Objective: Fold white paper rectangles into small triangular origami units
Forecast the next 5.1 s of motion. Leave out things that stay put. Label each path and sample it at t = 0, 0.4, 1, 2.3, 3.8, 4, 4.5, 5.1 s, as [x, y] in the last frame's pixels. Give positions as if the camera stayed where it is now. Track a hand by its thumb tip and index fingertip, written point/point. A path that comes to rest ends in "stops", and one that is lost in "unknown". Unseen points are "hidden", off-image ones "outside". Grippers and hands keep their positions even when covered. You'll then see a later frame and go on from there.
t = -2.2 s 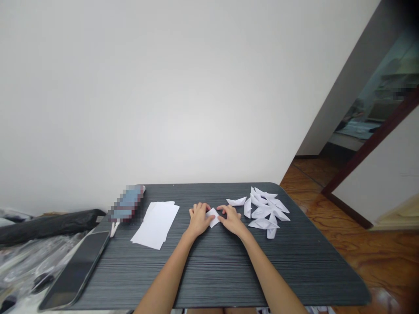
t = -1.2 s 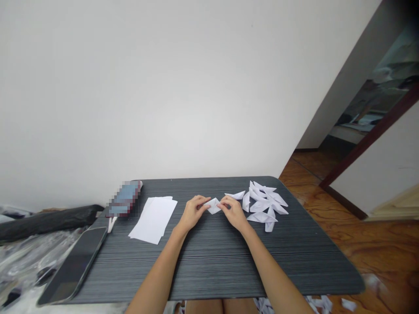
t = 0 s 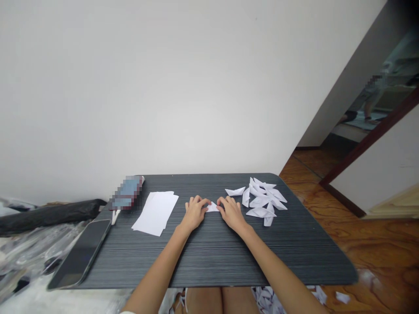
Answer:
white folded paper boat: [212, 208] [215, 207] [213, 204] [210, 196] [214, 198] [213, 202] [213, 203] [213, 199]
left hand: [207, 208]/[210, 206] [209, 218]/[214, 211] [214, 206]/[212, 206] [211, 196]/[208, 188] [218, 201]/[219, 207] [214, 198]/[216, 196] [210, 197]/[215, 192] [213, 206]/[215, 197]
right hand: [218, 207]/[218, 206] [221, 205]/[217, 206] [219, 206]/[218, 208] [216, 196]/[212, 192] [215, 197]/[214, 201] [214, 198]/[211, 201] [214, 196]/[212, 198] [219, 200]/[214, 198]

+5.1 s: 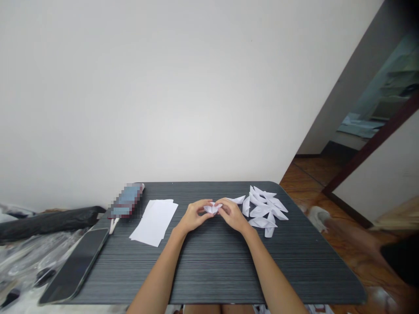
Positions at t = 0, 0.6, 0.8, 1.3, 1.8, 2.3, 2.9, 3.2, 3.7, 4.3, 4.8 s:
white folded paper boat: [213, 208] [214, 207] [215, 206] [214, 206] [212, 207] [212, 208] [213, 210] [213, 212] [211, 213] [210, 245] [208, 246]
left hand: [213, 215]/[215, 206] [212, 215]/[214, 208] [210, 212]/[213, 209] [211, 211]/[211, 211] [210, 210]/[208, 203] [213, 210]/[212, 210] [211, 208]/[210, 214] [214, 212]/[214, 221] [203, 209]/[208, 213] [209, 231]/[216, 230] [197, 228]/[203, 226]
right hand: [219, 209]/[214, 207] [217, 212]/[216, 211] [218, 211]/[218, 212] [218, 210]/[219, 212] [218, 209]/[220, 208] [215, 210]/[216, 208] [217, 204]/[215, 212] [216, 207]/[216, 216] [225, 204]/[219, 215] [219, 231]/[213, 232] [216, 238]/[213, 238]

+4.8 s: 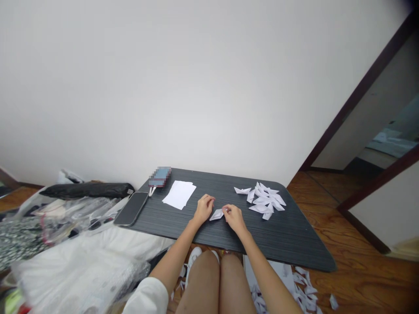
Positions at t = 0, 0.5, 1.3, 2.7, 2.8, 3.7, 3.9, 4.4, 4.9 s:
white folded paper boat: [217, 215] [237, 199] [236, 192] [245, 199] [245, 199] hidden hidden hidden hidden
white paper sheet: [179, 194] [179, 194] [177, 192] [196, 175] [194, 165] [220, 187] [226, 182] [226, 187] [225, 183]
left hand: [212, 200]/[216, 200] [187, 201]/[182, 192] [197, 188]/[195, 186] [194, 162]/[193, 169] [194, 167]/[190, 170] [218, 167]/[215, 173] [220, 177]/[220, 181] [215, 174]/[218, 179] [218, 179]/[217, 174]
right hand: [225, 210]/[222, 210] [247, 200]/[244, 201] [238, 191]/[236, 193] [223, 182]/[223, 179] [223, 183]/[223, 181] [225, 184]/[221, 182] [232, 181]/[228, 181] [233, 184]/[230, 181] [236, 185]/[231, 180]

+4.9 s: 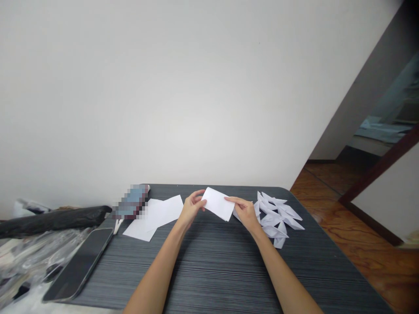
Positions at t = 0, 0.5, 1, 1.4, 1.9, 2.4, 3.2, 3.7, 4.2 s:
white paper sheet: [218, 204] [219, 216] [221, 218] [221, 218] [218, 220] [212, 216] [216, 205] [212, 214] [211, 219]
left hand: [207, 199]/[206, 191] [215, 206]/[215, 194] [215, 204]/[213, 203] [215, 203]/[214, 203] [213, 203]/[211, 205] [207, 199]/[206, 201] [210, 201]/[213, 192] [193, 193]/[194, 195] [213, 207]/[212, 212]
right hand: [234, 204]/[226, 198] [225, 206]/[224, 201] [226, 204]/[228, 204] [226, 204]/[229, 204] [226, 203]/[225, 206] [217, 216]/[216, 218] [229, 207]/[225, 212] [232, 210]/[229, 216] [227, 211]/[224, 215]

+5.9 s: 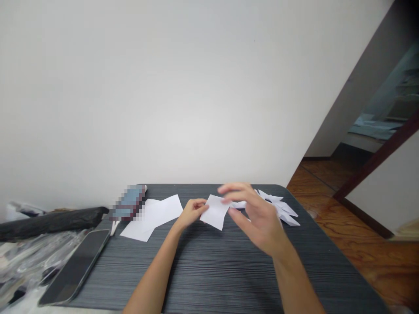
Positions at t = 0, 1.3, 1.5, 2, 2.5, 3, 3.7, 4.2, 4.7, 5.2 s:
white paper sheet: [215, 212] [211, 208] [212, 208] [212, 210] [212, 210] [220, 226] [217, 228] [214, 227] [212, 233] [211, 224]
left hand: [210, 206]/[213, 206] [210, 203]/[212, 206] [212, 202]/[214, 207] [213, 205]/[214, 211] [213, 205]/[213, 212] [216, 221]/[212, 227] [213, 223]/[210, 230] [211, 219]/[206, 231] [216, 214]/[213, 226] [212, 210]/[209, 219]

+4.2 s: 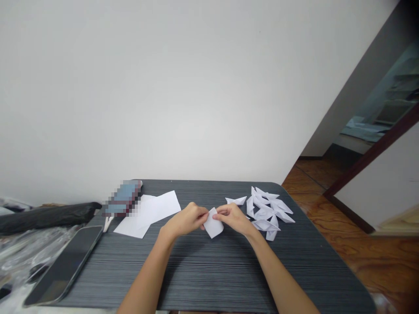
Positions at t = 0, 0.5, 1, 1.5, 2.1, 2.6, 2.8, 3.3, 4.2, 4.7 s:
white paper sheet: [213, 223] [211, 230] [209, 221] [209, 214] [217, 206] stops
left hand: [210, 216]/[205, 228] [215, 210]/[211, 222] [211, 207]/[208, 215] [207, 199]/[203, 217] [209, 209]/[214, 202] [209, 208]/[212, 207] [209, 202]/[211, 202] [212, 204]/[214, 198] [214, 204]/[213, 194] [212, 203]/[215, 197]
right hand: [213, 215]/[211, 217] [210, 219]/[209, 224] [212, 216]/[212, 223] [215, 205]/[217, 215] [223, 200]/[222, 206] [221, 202]/[219, 196] [219, 206]/[219, 195] [224, 199]/[225, 204] [222, 201]/[232, 184] [222, 206]/[227, 183]

